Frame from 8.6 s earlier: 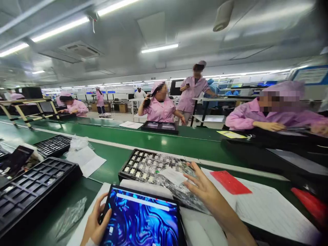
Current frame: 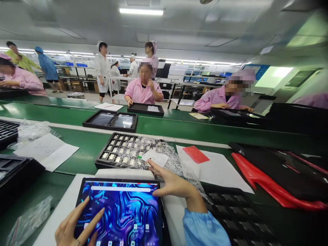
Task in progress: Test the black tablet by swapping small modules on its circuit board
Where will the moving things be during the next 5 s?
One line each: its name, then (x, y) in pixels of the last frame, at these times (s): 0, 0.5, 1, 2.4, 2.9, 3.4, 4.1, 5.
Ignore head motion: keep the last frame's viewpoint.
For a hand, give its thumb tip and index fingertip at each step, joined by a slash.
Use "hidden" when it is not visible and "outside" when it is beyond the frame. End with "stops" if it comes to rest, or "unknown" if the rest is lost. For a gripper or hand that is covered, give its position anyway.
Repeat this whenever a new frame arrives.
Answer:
small silver module: (149, 162) (151, 158) (162, 156) outside outside stops
right hand: (151, 197)/(146, 160) (152, 184)/(149, 154) (163, 158)/(158, 156) outside outside unknown

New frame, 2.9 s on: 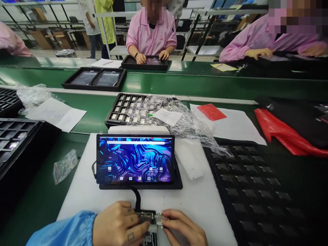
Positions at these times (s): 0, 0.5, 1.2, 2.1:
left hand: (145, 234)/(152, 225) (147, 233)/(153, 226) (151, 240)/(153, 225) (149, 236)/(153, 222)

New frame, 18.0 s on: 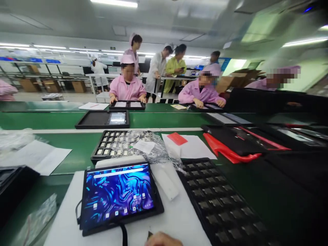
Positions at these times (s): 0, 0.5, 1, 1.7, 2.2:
small silver module: hidden (153, 244) (143, 218) (141, 234) (142, 235)

